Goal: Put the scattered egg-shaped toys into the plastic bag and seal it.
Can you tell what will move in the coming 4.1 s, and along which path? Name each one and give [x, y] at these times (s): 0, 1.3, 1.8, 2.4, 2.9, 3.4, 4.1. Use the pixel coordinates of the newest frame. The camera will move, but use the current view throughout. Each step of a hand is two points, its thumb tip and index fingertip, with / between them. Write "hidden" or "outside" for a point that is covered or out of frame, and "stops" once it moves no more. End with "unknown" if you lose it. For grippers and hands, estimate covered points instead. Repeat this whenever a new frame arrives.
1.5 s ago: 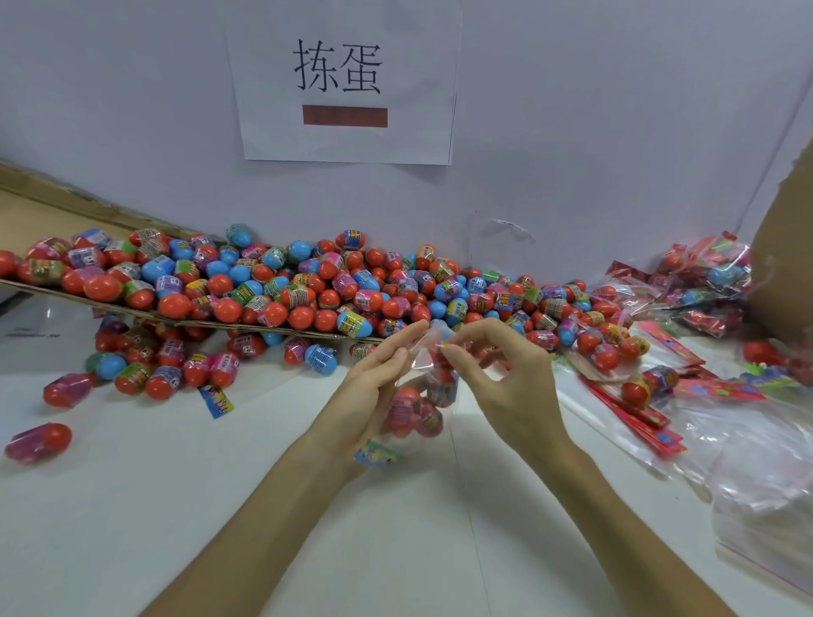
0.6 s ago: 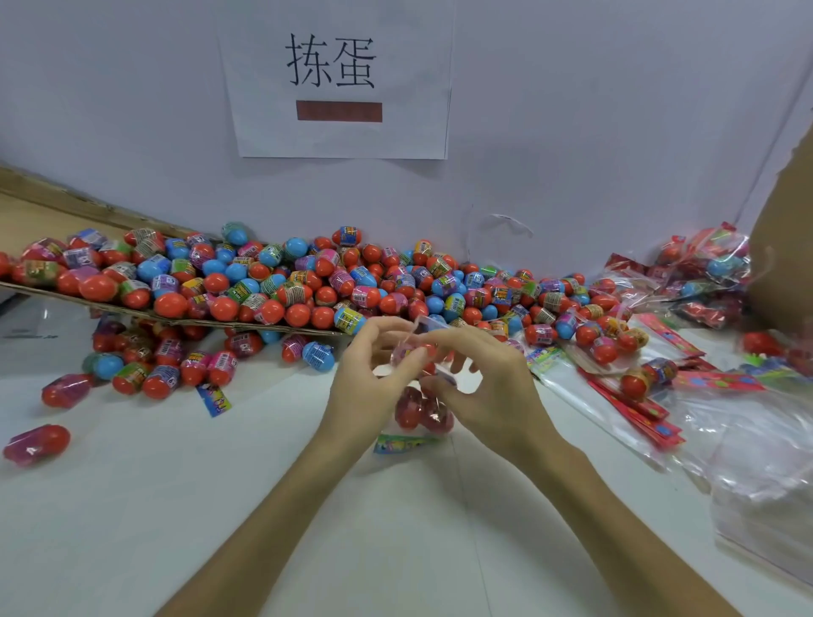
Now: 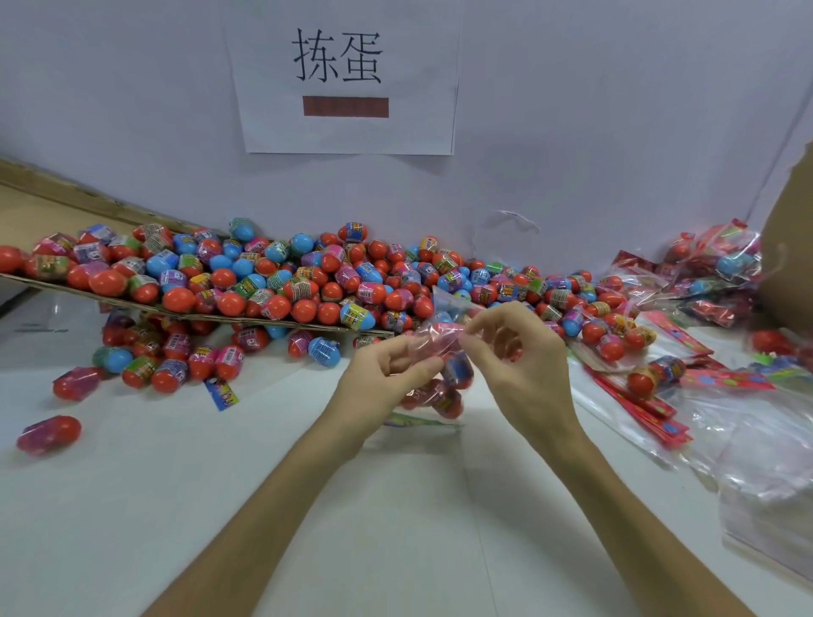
clear plastic bag of toy eggs: [436, 369] [434, 385] [415, 380] [432, 378] [430, 385] [430, 371] [385, 340]
left hand: [440, 359]/[446, 341] [438, 346]/[442, 338] [415, 336]/[435, 318] [406, 332]/[420, 331] [406, 338]/[419, 342] [389, 313]/[416, 317] [331, 302]/[351, 309]
right hand: [460, 337]/[466, 337] [458, 332]/[456, 310] [427, 364]/[438, 357] [454, 325]/[449, 341] [437, 351]/[444, 358] [472, 324]/[464, 325] [433, 363]/[438, 380]

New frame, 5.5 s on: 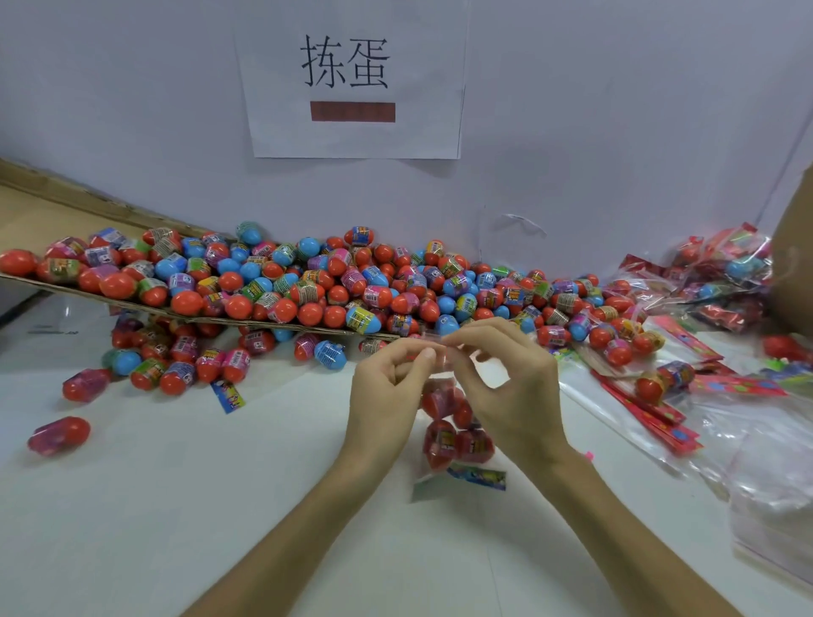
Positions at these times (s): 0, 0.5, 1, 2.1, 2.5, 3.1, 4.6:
clear plastic bag of toy eggs: [452, 422] [464, 434] [467, 437] [397, 384] [423, 392] [435, 381] [451, 392]
left hand: [429, 351]/[446, 346] [439, 365]/[457, 351] [448, 366]/[463, 357] [358, 330]/[376, 331] [392, 327]/[409, 326] [428, 353]/[435, 342] [446, 366]/[447, 363]
right hand: [448, 349]/[448, 338] [451, 355]/[446, 346] [460, 348]/[459, 350] [580, 305]/[577, 280] [455, 355]/[452, 345] [468, 345]/[446, 346] [464, 363]/[460, 356]

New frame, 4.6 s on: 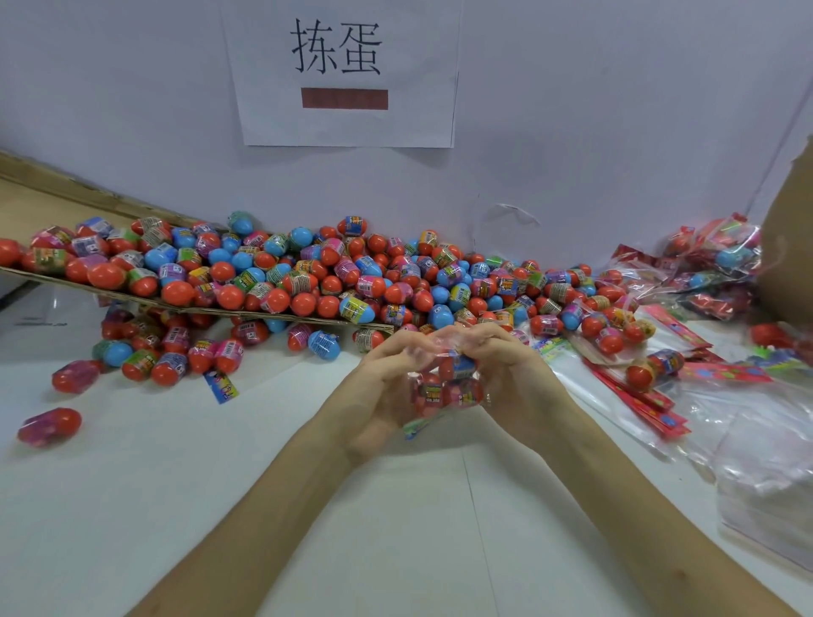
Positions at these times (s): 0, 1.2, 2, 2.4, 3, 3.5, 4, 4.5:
clear plastic bag of toy eggs: [445, 380] [450, 372] [440, 375] [430, 371] [458, 357] [456, 363] [434, 370] [443, 379]
left hand: [439, 354]/[440, 351] [421, 339]/[423, 327] [394, 334]/[399, 330] [383, 329]/[386, 328] [425, 355]/[428, 359] [421, 345]/[417, 336] [414, 337]/[421, 326] [430, 348]/[430, 349]
right hand: [457, 351]/[454, 345] [471, 342]/[477, 332] [466, 344]/[467, 334] [459, 347]/[455, 331] [484, 329]/[482, 315] [478, 335]/[471, 316] [458, 340]/[450, 327] [459, 352]/[468, 345]

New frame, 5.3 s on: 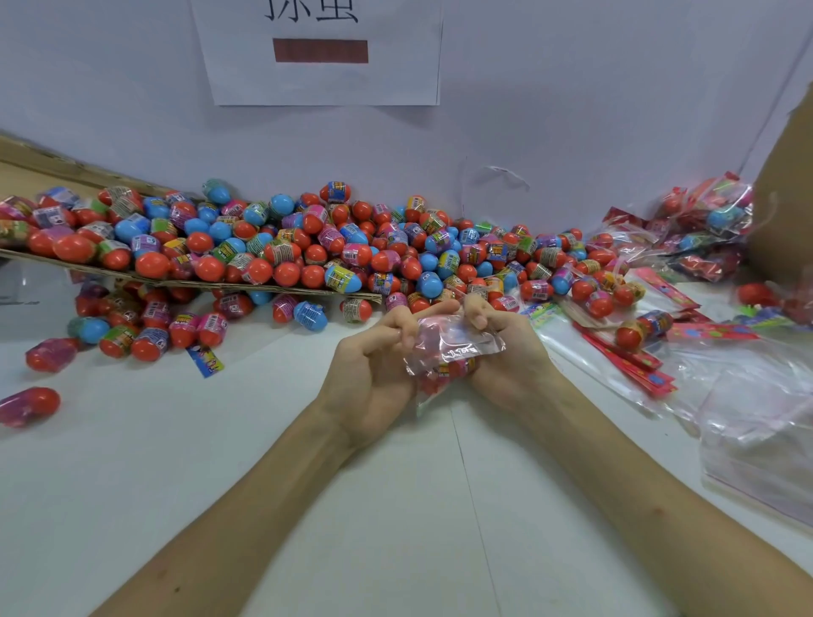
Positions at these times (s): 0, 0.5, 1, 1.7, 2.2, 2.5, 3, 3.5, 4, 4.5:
clear plastic bag of toy eggs: [446, 354] [453, 352] [451, 338] [417, 312] [420, 319] [416, 320] [399, 303] [415, 300] [406, 330] [419, 351]
left hand: [417, 339]/[413, 346] [448, 361]/[413, 335] [435, 347]/[407, 314] [415, 328]/[384, 303] [410, 329]/[385, 296] [411, 329]/[389, 292] [391, 306]/[371, 282] [407, 290]/[406, 270] [419, 323]/[394, 274] [439, 337]/[421, 285]
right hand: [458, 324]/[477, 327] [462, 328]/[481, 330] [478, 295]/[447, 295] [449, 295]/[452, 309] [446, 305]/[420, 307] [441, 315]/[425, 301] [408, 334]/[410, 282] [438, 308]/[431, 280] [434, 303]/[428, 286] [431, 318]/[428, 311]

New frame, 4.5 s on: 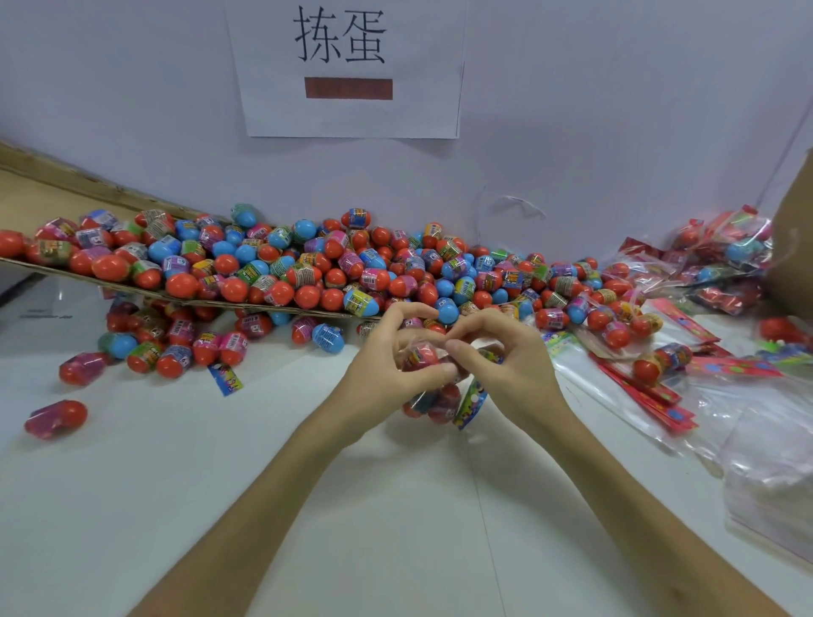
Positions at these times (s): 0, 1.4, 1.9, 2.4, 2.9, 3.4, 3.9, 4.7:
clear plastic bag of toy eggs: [434, 378] [439, 391] [437, 390] [424, 351] [416, 330] [437, 335] [443, 343] [444, 344]
left hand: [455, 365]/[438, 313] [441, 356]/[450, 357] [440, 357]/[446, 357] [416, 325]/[414, 310] [413, 322]/[422, 322] [432, 339]/[433, 318] [445, 348]/[444, 329] [441, 343]/[447, 332]
right hand: [447, 345]/[444, 339] [446, 366]/[445, 365] [452, 364]/[449, 366] [443, 346]/[441, 322] [438, 366]/[423, 341] [475, 305]/[472, 310] [474, 331]/[462, 311] [468, 331]/[453, 344]

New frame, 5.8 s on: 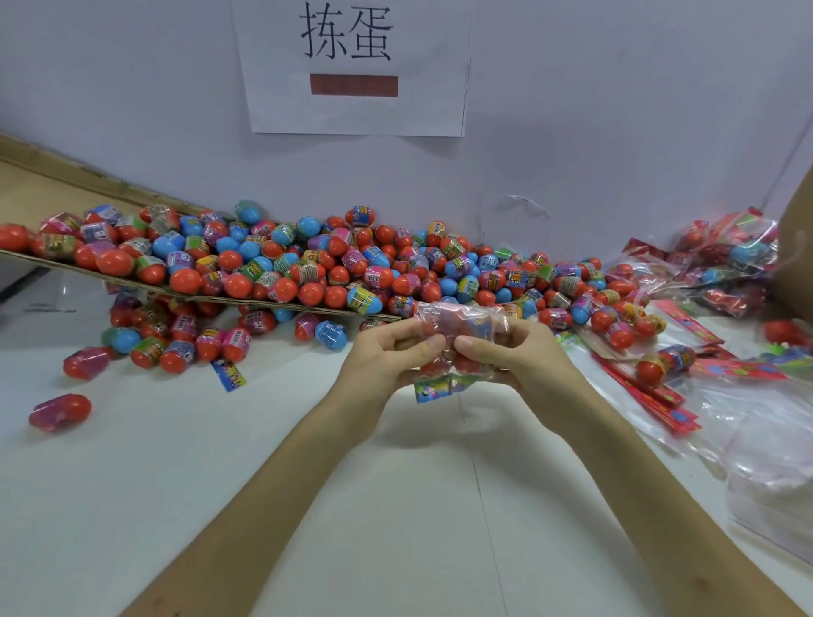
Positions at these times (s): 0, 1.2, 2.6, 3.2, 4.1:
clear plastic bag of toy eggs: [455, 347] [460, 330] [445, 341] [438, 351] [449, 342]
left hand: [442, 342]/[450, 328] [419, 297]/[433, 310] [410, 309]/[448, 319] [440, 346]/[432, 324] [422, 330]/[438, 317]
right hand: [455, 345]/[452, 328] [491, 324]/[474, 323] [489, 301]/[456, 317] [443, 346]/[449, 322] [473, 334]/[457, 325]

